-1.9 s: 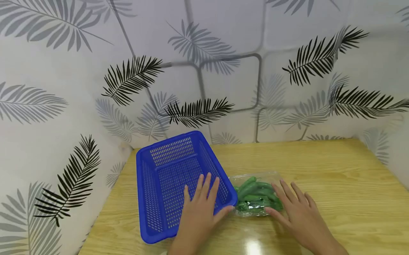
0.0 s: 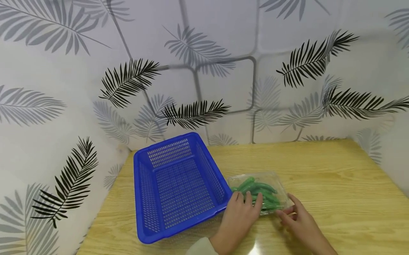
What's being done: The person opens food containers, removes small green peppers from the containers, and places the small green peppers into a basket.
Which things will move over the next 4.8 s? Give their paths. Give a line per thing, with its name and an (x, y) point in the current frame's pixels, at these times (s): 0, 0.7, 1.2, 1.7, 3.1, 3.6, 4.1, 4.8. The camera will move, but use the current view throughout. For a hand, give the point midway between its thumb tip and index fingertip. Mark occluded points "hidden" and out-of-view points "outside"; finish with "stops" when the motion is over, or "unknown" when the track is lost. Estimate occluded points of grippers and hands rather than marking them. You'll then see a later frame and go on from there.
blue plastic basket: (180, 186) (180, 186) (180, 186) (180, 186) (180, 186) (180, 186) (180, 186) (181, 203)
clear plastic clamshell container: (258, 194) (267, 202) (264, 195) (260, 192) (257, 192) stops
left hand: (253, 194) (253, 183) (231, 160) (232, 166) (180, 181) (144, 185) (144, 190) (141, 201)
right hand: (277, 196) (286, 198) (287, 204) (284, 209) (277, 205) (266, 210) (263, 211) (265, 203)

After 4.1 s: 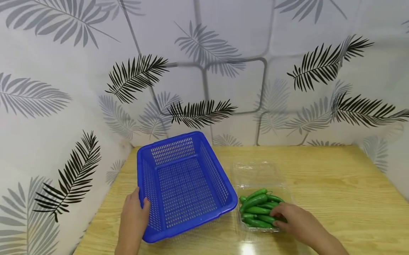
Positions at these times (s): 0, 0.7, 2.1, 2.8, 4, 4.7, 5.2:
blue plastic basket: (183, 186) (184, 203) (183, 203) (183, 203) hidden (185, 203) (185, 204)
dark green pepper: hidden (275, 209) (200, 243) (201, 246) (205, 244) stops
light green pepper: hidden hidden (278, 217) (278, 217) hidden hidden (260, 211)
left hand: (147, 188) (144, 199) stops
right hand: (268, 215) (271, 207) (202, 236) (206, 237) (234, 195) (261, 205) (255, 206)

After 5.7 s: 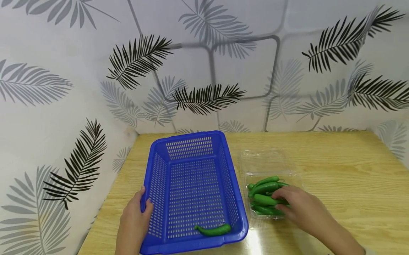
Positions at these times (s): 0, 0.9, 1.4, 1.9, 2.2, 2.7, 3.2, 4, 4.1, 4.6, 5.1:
light green pepper: (270, 201) (235, 207) (207, 214) (207, 224) (207, 229) (205, 226) (201, 210) stops
right hand: (270, 198) (241, 204) (214, 210) (214, 216) (217, 218) (212, 216) (212, 204) (255, 185) (260, 185) (271, 185) (267, 184)

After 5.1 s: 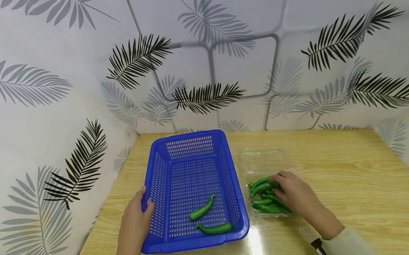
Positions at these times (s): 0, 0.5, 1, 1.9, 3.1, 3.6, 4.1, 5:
pair of green peppers: (264, 184) (263, 185) (264, 184) (264, 178) (246, 180) (216, 192) (204, 201) (202, 220)
right hand: (267, 183) (264, 184) (265, 181) (268, 174) (252, 179) (225, 189) (212, 197) (211, 212)

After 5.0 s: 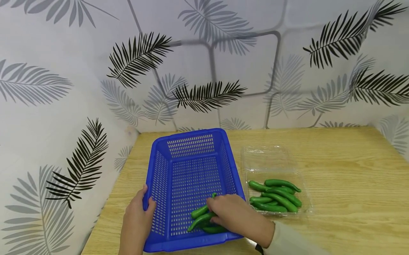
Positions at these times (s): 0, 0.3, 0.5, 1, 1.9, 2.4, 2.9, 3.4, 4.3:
pair of green peppers: (204, 219) (206, 221) (207, 220) (207, 221) (214, 218) stops
green pepper: (287, 196) (287, 196) (287, 196) (287, 196) (282, 193) (279, 191) (278, 191) (271, 189) (223, 204)
right hand: (213, 210) (214, 211) (214, 211) (210, 207) (266, 186) (278, 190) (278, 189) (268, 186) (225, 199)

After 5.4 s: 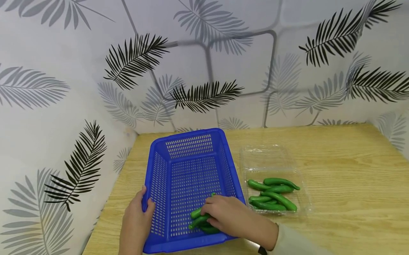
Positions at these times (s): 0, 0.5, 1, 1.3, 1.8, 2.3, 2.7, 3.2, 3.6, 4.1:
green pepper: (207, 217) (205, 223) (211, 225) stops
green pepper: (282, 199) (282, 199) (282, 199) (282, 199) (277, 196) (272, 194) (272, 195) (270, 190) (257, 188) (223, 199)
right hand: (207, 212) (207, 214) (206, 204) (222, 188) (260, 185) (269, 191) (269, 192) (266, 185) (252, 185) (224, 193)

